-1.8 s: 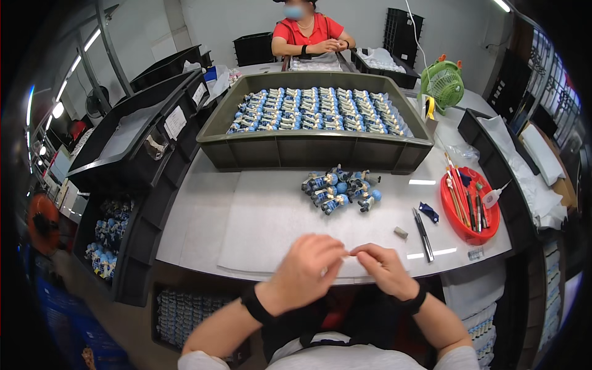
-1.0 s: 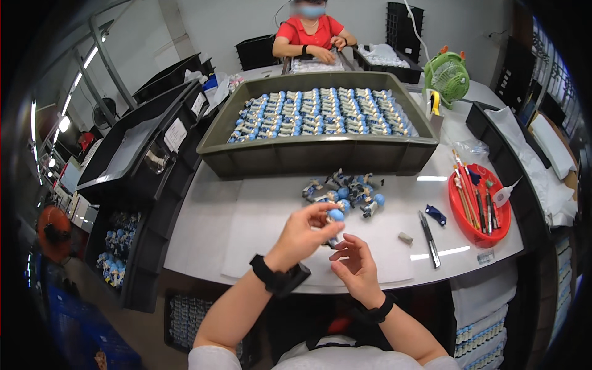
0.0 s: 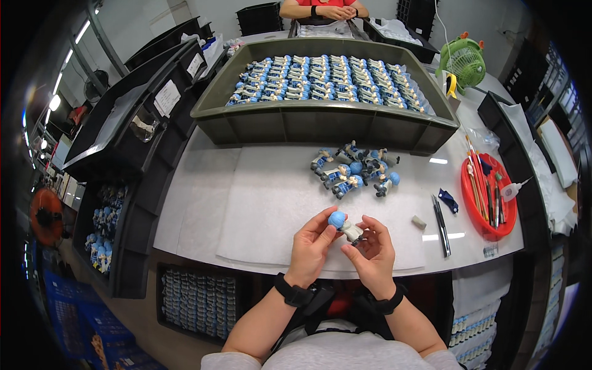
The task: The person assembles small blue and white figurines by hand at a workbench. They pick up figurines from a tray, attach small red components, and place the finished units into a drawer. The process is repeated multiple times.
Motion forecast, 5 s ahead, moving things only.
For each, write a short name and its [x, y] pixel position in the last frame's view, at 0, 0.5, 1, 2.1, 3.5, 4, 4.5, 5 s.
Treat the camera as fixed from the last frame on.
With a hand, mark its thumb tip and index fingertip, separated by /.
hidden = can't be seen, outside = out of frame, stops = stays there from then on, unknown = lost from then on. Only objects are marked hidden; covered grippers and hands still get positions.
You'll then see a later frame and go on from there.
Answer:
blue-haired figurine: [345, 227] [351, 231] [346, 231] [468, 322] hidden hidden hidden hidden
blue-haired figurine: [322, 160] [322, 160] [322, 160] [322, 160] [314, 159] [340, 229] [344, 229] [345, 230]
left hand: [332, 226]/[336, 207] [340, 226]/[344, 212] [338, 233]/[338, 211] [312, 224]/[315, 211] [320, 162]/[314, 145] [332, 221]/[334, 205] [332, 225]/[335, 210] [331, 228]/[334, 210]
right hand: [342, 249]/[362, 218] [341, 258]/[366, 219] [342, 249]/[356, 225] [462, 325]/[467, 324] [372, 271]/[372, 264] [350, 244]/[346, 227] [347, 252]/[359, 225] [345, 253]/[366, 219]

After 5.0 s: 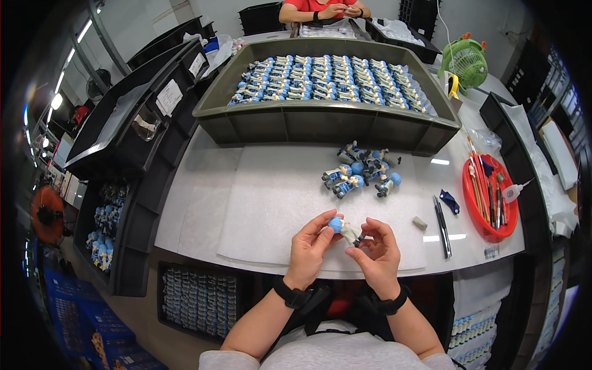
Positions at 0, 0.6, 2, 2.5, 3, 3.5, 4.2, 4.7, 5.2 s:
blue-haired figurine: [345, 230] [345, 228] [499, 299] [467, 318] hidden hidden hidden hidden hidden
blue-haired figurine: [336, 174] [336, 174] [336, 174] [336, 174] [336, 174] [336, 174] [316, 183] [342, 227] [345, 230]
left hand: [331, 228]/[334, 210] [328, 224]/[336, 211] [311, 225]/[312, 209] [307, 224]/[308, 209] [336, 240]/[342, 231] [352, 198]/[356, 182] [322, 176]/[317, 162] [336, 222]/[336, 203] [329, 225]/[334, 207]
right hand: [345, 253]/[366, 220] [341, 258]/[361, 223] [496, 302]/[501, 297] [465, 321]/[468, 318] [498, 283]/[501, 278] [349, 246]/[350, 231] [346, 247]/[347, 236] [359, 242]/[350, 230] [363, 243]/[361, 227]

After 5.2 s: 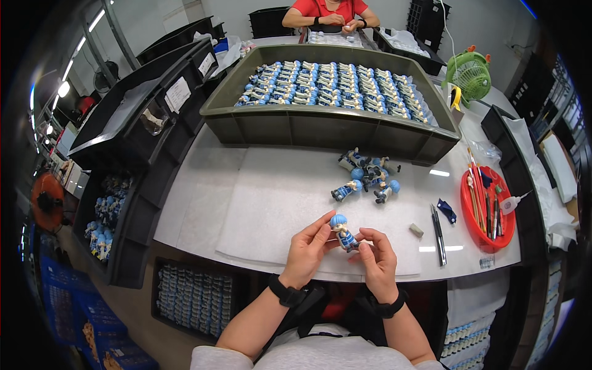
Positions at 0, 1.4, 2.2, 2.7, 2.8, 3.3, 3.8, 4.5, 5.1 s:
blue-haired figurine: [343, 233] [343, 238] [358, 240] [479, 328] [469, 333] hidden hidden hidden hidden
blue-haired figurine: [347, 191] [347, 191] [347, 191] [347, 191] [347, 191] [347, 191] [350, 187] [347, 236] [342, 236]
left hand: [328, 227]/[334, 211] [331, 235]/[332, 214] [311, 231]/[313, 211] [304, 226]/[307, 212] [304, 226]/[307, 213] [321, 235]/[323, 223] [353, 195]/[351, 177] [344, 237]/[346, 219] [332, 231]/[335, 218]
right hand: [360, 247]/[359, 231] [363, 244]/[363, 228] [369, 249]/[372, 231] [478, 329]/[482, 329] [469, 334]/[473, 335] [471, 331]/[474, 333] [470, 273]/[473, 266] [351, 257]/[355, 232] [357, 249]/[355, 226]

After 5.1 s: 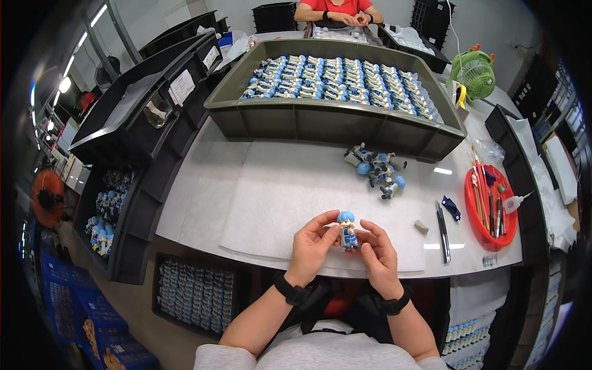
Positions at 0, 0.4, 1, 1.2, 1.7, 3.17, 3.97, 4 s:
blue-haired figurine: [348, 231] [339, 235] [338, 233] [344, 234] [342, 231] [509, 289] hidden hidden
left hand: [337, 226]/[340, 213] [338, 227]/[342, 217] [336, 236]/[332, 214] [341, 239]/[339, 213] [328, 222]/[338, 215] [308, 224]/[314, 215] [319, 230]/[322, 221] [322, 231]/[326, 223]
right hand: [362, 244]/[360, 221] [345, 257]/[360, 226] [353, 244]/[355, 234] [358, 245]/[362, 230] [365, 244]/[365, 228] [501, 291]/[506, 288] [474, 327]/[476, 328] [475, 327]/[479, 328]

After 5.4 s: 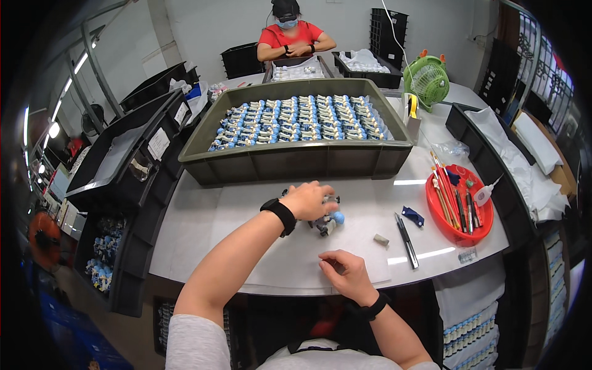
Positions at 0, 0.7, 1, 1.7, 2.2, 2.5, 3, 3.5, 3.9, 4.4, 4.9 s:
blue-haired figurine: [328, 199] [338, 206] [332, 274] [346, 269] stops
small gray and red eraser: [381, 240] [381, 240] [381, 240] [371, 243] [360, 257] [361, 261] [356, 260] hidden hidden hidden [373, 251]
left hand: [332, 212]/[330, 194] [329, 206]/[336, 202] [334, 290]/[337, 266] [351, 289]/[350, 272] [354, 289]/[351, 273] stops
right hand: [323, 264]/[322, 257] [326, 264]/[325, 257] [380, 248]/[376, 235] [374, 247]/[372, 240] [362, 258]/[360, 253] [366, 261]/[364, 257] [362, 261]/[358, 258] [364, 261]/[360, 259] [367, 260]/[363, 256] [370, 253]/[366, 249] [379, 251]/[377, 248]

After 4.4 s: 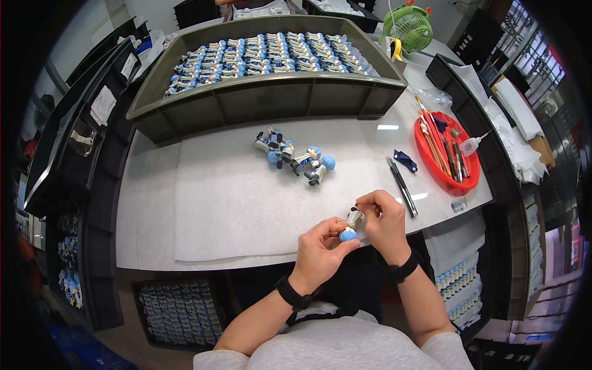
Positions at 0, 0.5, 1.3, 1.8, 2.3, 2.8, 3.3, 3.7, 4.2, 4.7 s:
blue-haired figurine: [351, 226] [351, 228] [317, 226] [307, 209] [309, 214] [307, 215] [304, 213] [303, 215] [292, 217] [475, 233]
small gray and red eraser: hidden [370, 202] [368, 160] stops
left hand: [354, 245]/[349, 228] [356, 243]/[350, 226] [300, 225]/[305, 203] [292, 207]/[299, 194] [291, 209]/[297, 196] [290, 207]/[295, 194] [290, 212]/[291, 193] [290, 216]/[288, 198] [275, 222]/[272, 201] [266, 218]/[269, 205]
right hand: [367, 205]/[363, 201] [376, 202]/[374, 199] [363, 181]/[356, 197] [307, 234]/[311, 206] [311, 235]/[316, 210] [313, 236]/[326, 198] [309, 243]/[320, 203] [310, 236]/[317, 205] [305, 229]/[300, 211] [473, 235]/[476, 232]

